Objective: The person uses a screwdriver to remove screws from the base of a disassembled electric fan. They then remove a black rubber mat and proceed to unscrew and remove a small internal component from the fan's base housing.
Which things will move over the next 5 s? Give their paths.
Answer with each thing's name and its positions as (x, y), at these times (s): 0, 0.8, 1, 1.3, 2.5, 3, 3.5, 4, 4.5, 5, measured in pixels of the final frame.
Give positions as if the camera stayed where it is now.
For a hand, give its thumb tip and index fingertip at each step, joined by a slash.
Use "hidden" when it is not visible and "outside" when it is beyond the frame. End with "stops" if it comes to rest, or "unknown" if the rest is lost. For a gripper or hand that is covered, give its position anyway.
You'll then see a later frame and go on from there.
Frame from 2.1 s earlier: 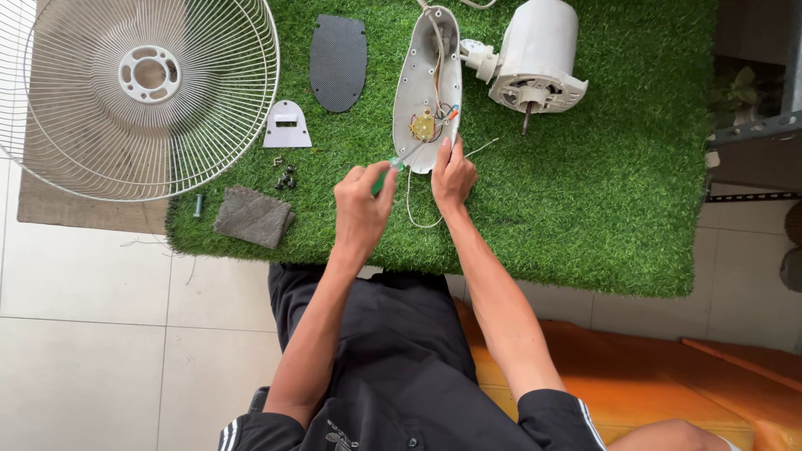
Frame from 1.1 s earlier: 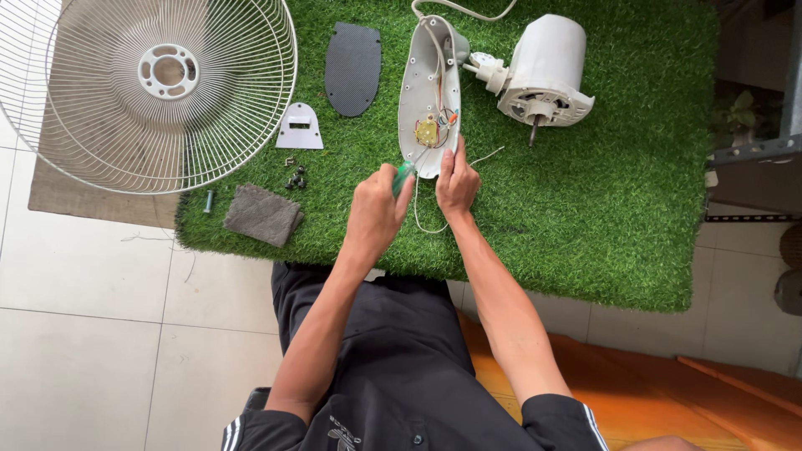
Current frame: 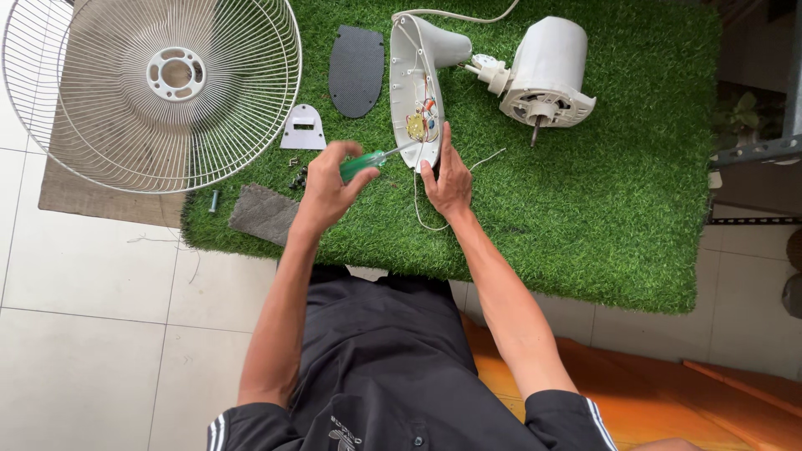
green-handled screwdriver: (372, 159) (379, 152) (376, 148) (370, 150) (390, 153) (418, 158) stops
white fan base housing: (420, 90) (427, 90) (427, 90) (425, 89) (424, 92) (440, 94) (442, 99) stops
left hand: (375, 170)/(361, 157) (373, 168)/(368, 139) (370, 154)/(364, 144) (365, 152)/(357, 140) (392, 159)/(382, 150) (416, 174)/(413, 157) (414, 179)/(419, 145) (425, 175)/(428, 155) stops
right hand: (426, 159)/(451, 125) (428, 158)/(454, 125) (428, 158)/(454, 124) (429, 157)/(455, 124) (441, 153)/(455, 132) (450, 152)/(459, 138) (450, 155)/(462, 140) (444, 166)/(446, 159) (415, 195)/(415, 191) (463, 159)/(469, 150)

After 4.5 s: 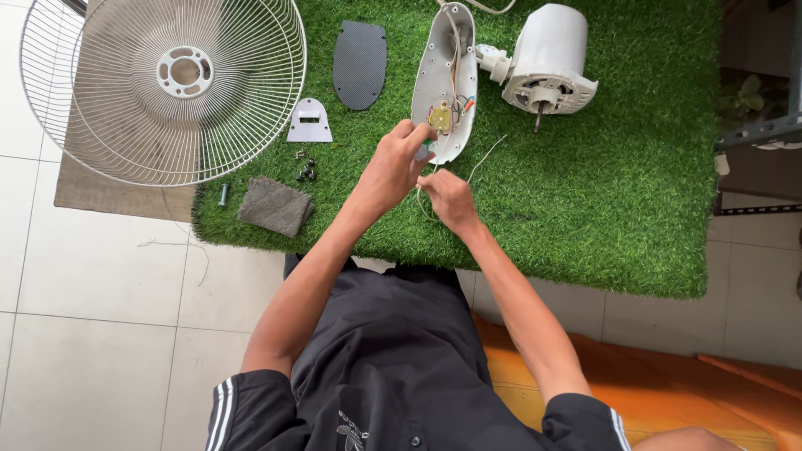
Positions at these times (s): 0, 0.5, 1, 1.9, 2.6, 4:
green-handled screwdriver: (424, 149) (425, 146) (425, 150) (425, 147) (425, 152) (403, 151)
thin white pull cord: (442, 217) (446, 220) (413, 180) stops
left hand: (430, 156)/(431, 136) (431, 160)/(430, 140) (436, 155)/(418, 146) (431, 157)/(422, 132) (434, 162)/(415, 148) (402, 161)/(394, 141)
right hand: (421, 185)/(420, 180) (468, 147)/(473, 138) (459, 143)/(466, 130) (456, 142)/(461, 128) (453, 142)/(462, 129) (445, 150)/(468, 122)

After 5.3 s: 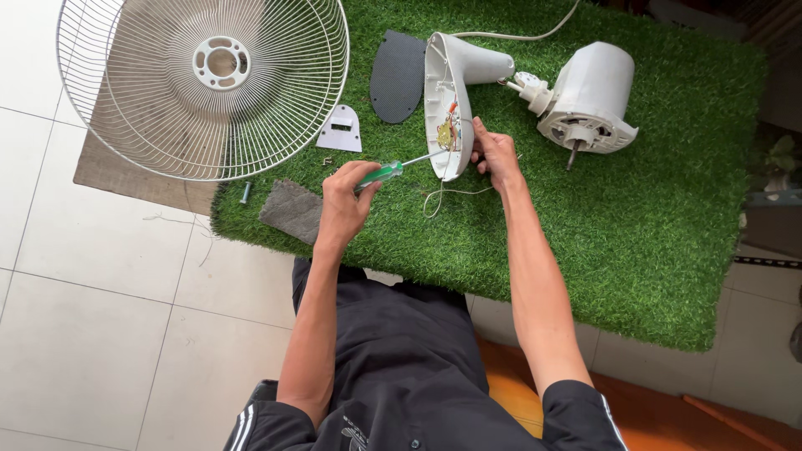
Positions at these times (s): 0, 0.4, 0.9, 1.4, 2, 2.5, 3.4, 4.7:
green-handled screwdriver: (392, 170) (394, 169) (394, 172) (396, 175) (396, 177) (398, 176) (401, 183) (419, 187)
left hand: (379, 182)/(380, 165) (383, 181)/(381, 165) (382, 181)/(381, 165) (384, 185)/(385, 168) (384, 187)/(386, 171) (387, 188)/(388, 170) (390, 197)/(388, 178) (413, 202)/(410, 179)
right hand: (477, 121)/(467, 144) (475, 131)/(466, 120) (478, 123)/(467, 149) (474, 127)/(463, 148) (471, 138)/(461, 134) (476, 137)/(463, 130) (494, 135)/(473, 127) (475, 169)/(472, 155)

